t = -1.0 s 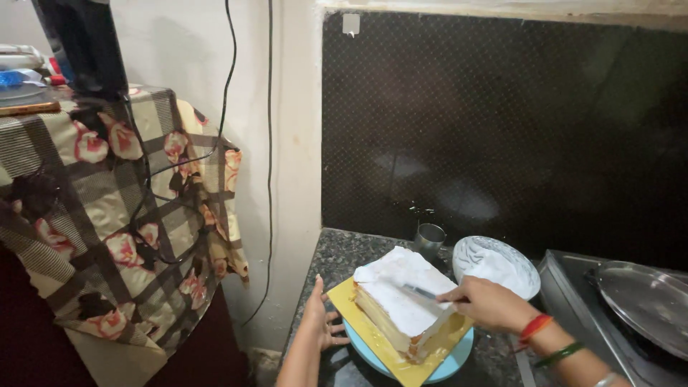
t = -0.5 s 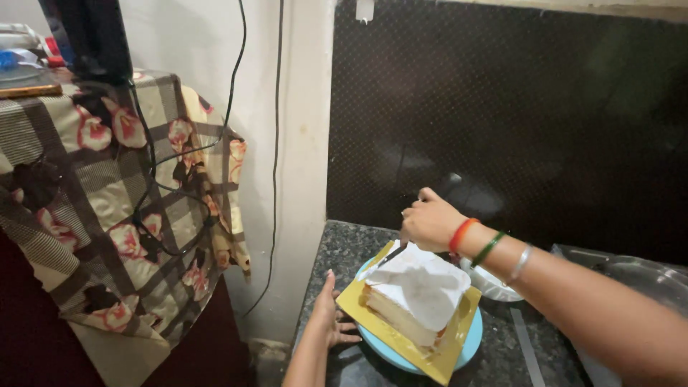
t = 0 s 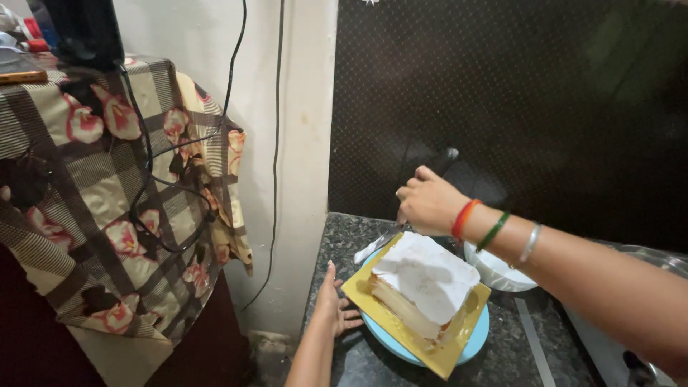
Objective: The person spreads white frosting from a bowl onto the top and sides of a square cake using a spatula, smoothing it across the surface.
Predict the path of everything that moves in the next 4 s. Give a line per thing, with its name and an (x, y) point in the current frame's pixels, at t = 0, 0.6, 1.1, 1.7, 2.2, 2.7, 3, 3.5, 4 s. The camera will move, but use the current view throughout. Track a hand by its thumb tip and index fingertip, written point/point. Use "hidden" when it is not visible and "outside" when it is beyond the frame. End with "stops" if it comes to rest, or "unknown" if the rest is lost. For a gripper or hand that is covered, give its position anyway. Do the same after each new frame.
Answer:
metal spatula with black handle: (402, 220) (399, 240) (452, 254) (482, 271) (478, 273) (458, 264) (455, 254) (446, 267) (482, 294)
light blue cake turntable: (424, 312) (420, 319) (413, 315) (412, 308) stops
right hand: (414, 218)/(408, 226) (407, 247)/(420, 245) (469, 262)/(446, 257) (490, 284)/(477, 273) (494, 291)/(479, 279) (467, 273)/(455, 267) (468, 265)/(457, 259) (458, 280)/(447, 270) (491, 314)/(477, 300)

